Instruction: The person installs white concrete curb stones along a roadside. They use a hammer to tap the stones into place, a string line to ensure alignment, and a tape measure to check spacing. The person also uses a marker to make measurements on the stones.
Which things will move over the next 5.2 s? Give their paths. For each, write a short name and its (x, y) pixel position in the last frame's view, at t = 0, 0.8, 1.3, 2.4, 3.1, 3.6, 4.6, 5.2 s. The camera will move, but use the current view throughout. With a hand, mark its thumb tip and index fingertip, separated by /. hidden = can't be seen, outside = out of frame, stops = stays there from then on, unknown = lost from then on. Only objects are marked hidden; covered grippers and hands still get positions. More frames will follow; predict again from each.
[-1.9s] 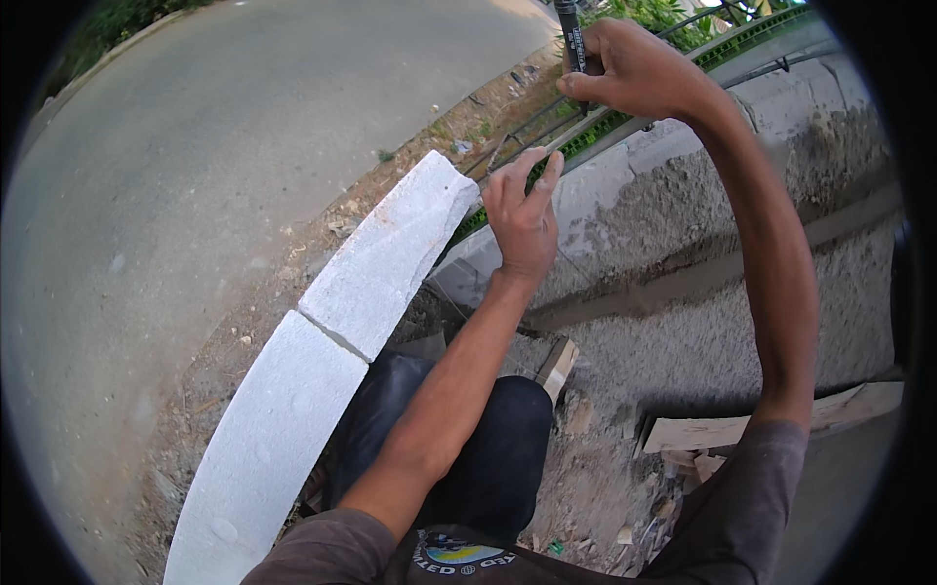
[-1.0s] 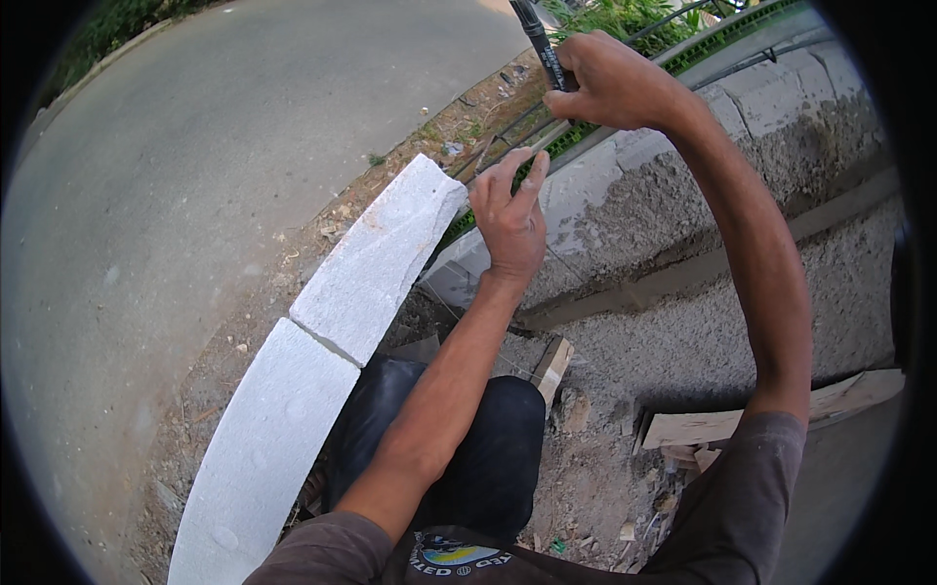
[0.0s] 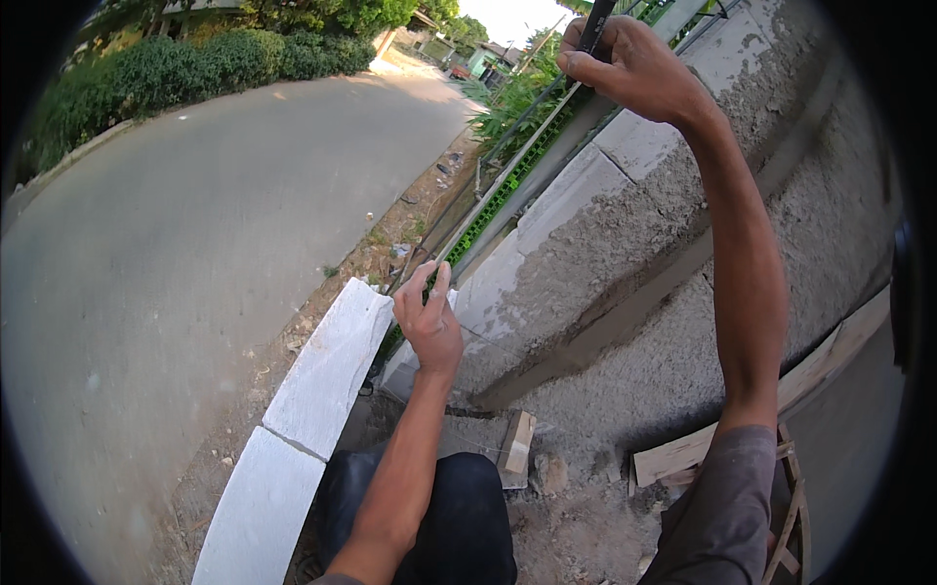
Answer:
black marker pen: (594, 28) (559, 25) (548, 31) outside (737, 1) (769, 37) (780, 168) (809, 168)
tape measure with green blade: (466, 243) (467, 240) (466, 243) (459, 248) (461, 246) (458, 253) (504, 360) (507, 399)
left hand: (439, 292)/(448, 263) (440, 294)/(450, 265) (440, 293)/(450, 263) (437, 291)/(446, 263) (436, 292)/(446, 262) (439, 294)/(447, 264) (513, 360)/(498, 331) (528, 383)/(522, 374)
right hand: (559, 58)/(578, 59) (552, 71)/(569, 71) (552, 74)/(566, 72) outside/(708, 3) outside (728, 27)/(719, 26) (749, 134)/(744, 159) (792, 145)/(787, 135)

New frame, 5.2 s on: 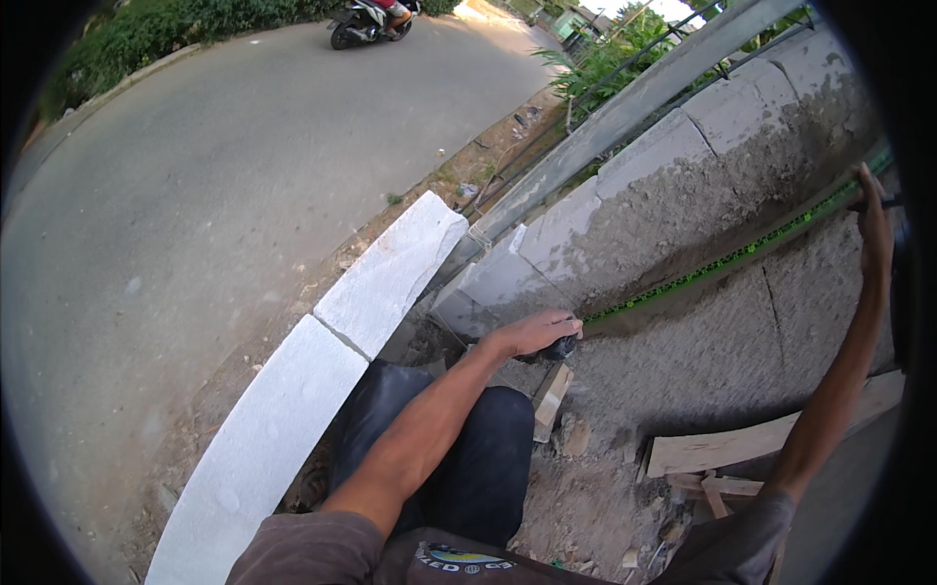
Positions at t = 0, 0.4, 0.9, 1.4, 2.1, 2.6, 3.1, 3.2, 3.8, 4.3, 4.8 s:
black marker pen: (876, 203) (875, 218) (776, 257) (734, 275) (721, 146) (711, 127) (720, 126) (735, 144) (678, 214) (581, 340) (594, 367)
tape measure with green blade: (559, 345) (561, 331) (564, 329) (553, 331) (554, 334) (556, 329) (557, 329) (554, 327) (539, 307) (543, 315) (562, 338)
black marker cap: hidden hidden hidden hidden hidden hidden hidden hidden (691, 164) (577, 298) (595, 324)
left hand: (583, 333)/(577, 327) (577, 340)/(571, 316) (580, 327)/(580, 321) (575, 320)/(568, 324) (570, 325)/(572, 314) (571, 325)/(569, 315) (570, 324)/(569, 316) (569, 322)/(568, 314) (561, 271)/(567, 279) (572, 280)/(583, 287) (596, 306)/(598, 315)
right hand: (864, 175)/(861, 165) (866, 188)/(863, 180) (745, 233)/(746, 257) (724, 245)/(700, 256) (693, 98)/(694, 89) (681, 87)/(684, 81) (689, 86)/(688, 83) (702, 100)/(695, 97) (677, 201)/(659, 250) (588, 318)/(578, 365) (597, 340)/(586, 377)

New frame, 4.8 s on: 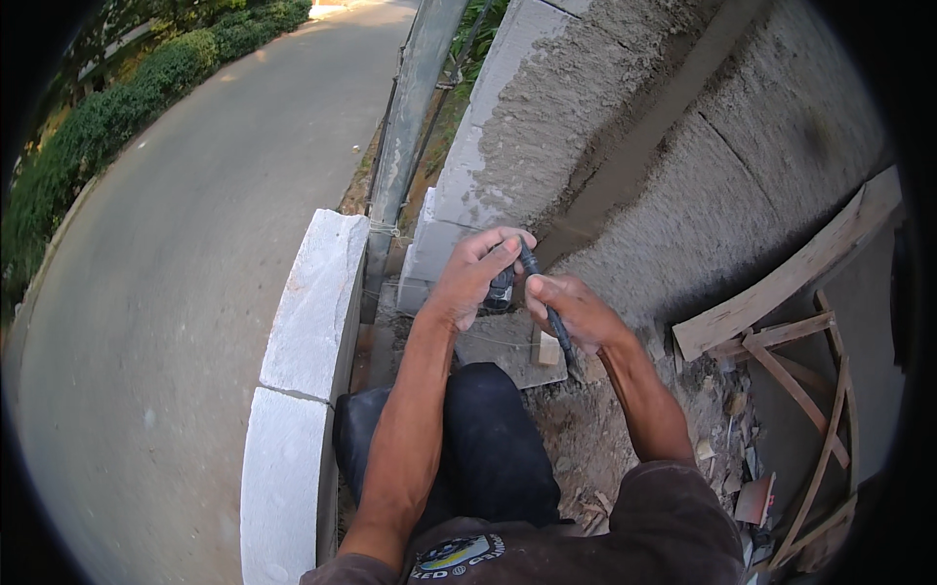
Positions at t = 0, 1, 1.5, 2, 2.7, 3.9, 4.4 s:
black marker pen: (548, 303) (576, 323) (558, 314) (570, 322) (564, 317) (615, 294) (608, 266)
tape measure with green blade: (499, 288) (507, 280) (516, 289) (532, 300) (530, 295) (524, 305) (530, 309)
black marker cap: (527, 257) (533, 253) (544, 274) (559, 284) (557, 283) (555, 268) (560, 269)
left hand: (517, 239)/(529, 244) (523, 233)/(526, 244) (544, 254)/(542, 265) (563, 271)/(562, 276) (562, 267)/(559, 266) (548, 255)/(544, 262) (553, 261)/(549, 267)
right hand: (535, 275)/(545, 316) (564, 303)/(577, 320) (545, 304)/(555, 318) (559, 305)/(563, 324) (564, 297)/(545, 299) (641, 273)/(643, 259) (640, 264)/(649, 257)

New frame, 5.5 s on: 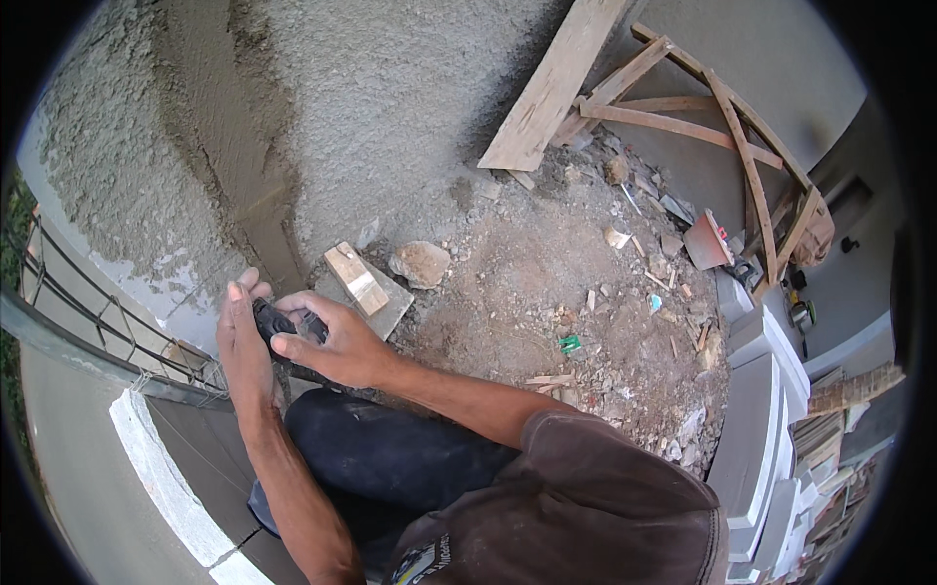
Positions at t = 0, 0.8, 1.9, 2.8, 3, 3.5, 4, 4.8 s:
tape measure with green blade: (281, 328) (334, 345) (333, 336) (479, 261) stops
thin white string line: (146, 381) (146, 381) (146, 381) (146, 381) (146, 381) (146, 381) (149, 375) (202, 409)
left hand: (236, 284)/(256, 278) (338, 340)/(328, 313) (329, 321)/(321, 306) (247, 471)/(243, 461) (244, 475)/(240, 463) (249, 488)/(244, 476) (215, 449)/(213, 438) (173, 392)/(175, 380)
right hand: (283, 332)/(284, 308) (392, 355)/(377, 367) (354, 334)/(348, 310) (397, 276)/(392, 265) (301, 336)/(294, 334) (242, 343)/(243, 338) (161, 363)/(159, 350) (246, 386)/(245, 389)

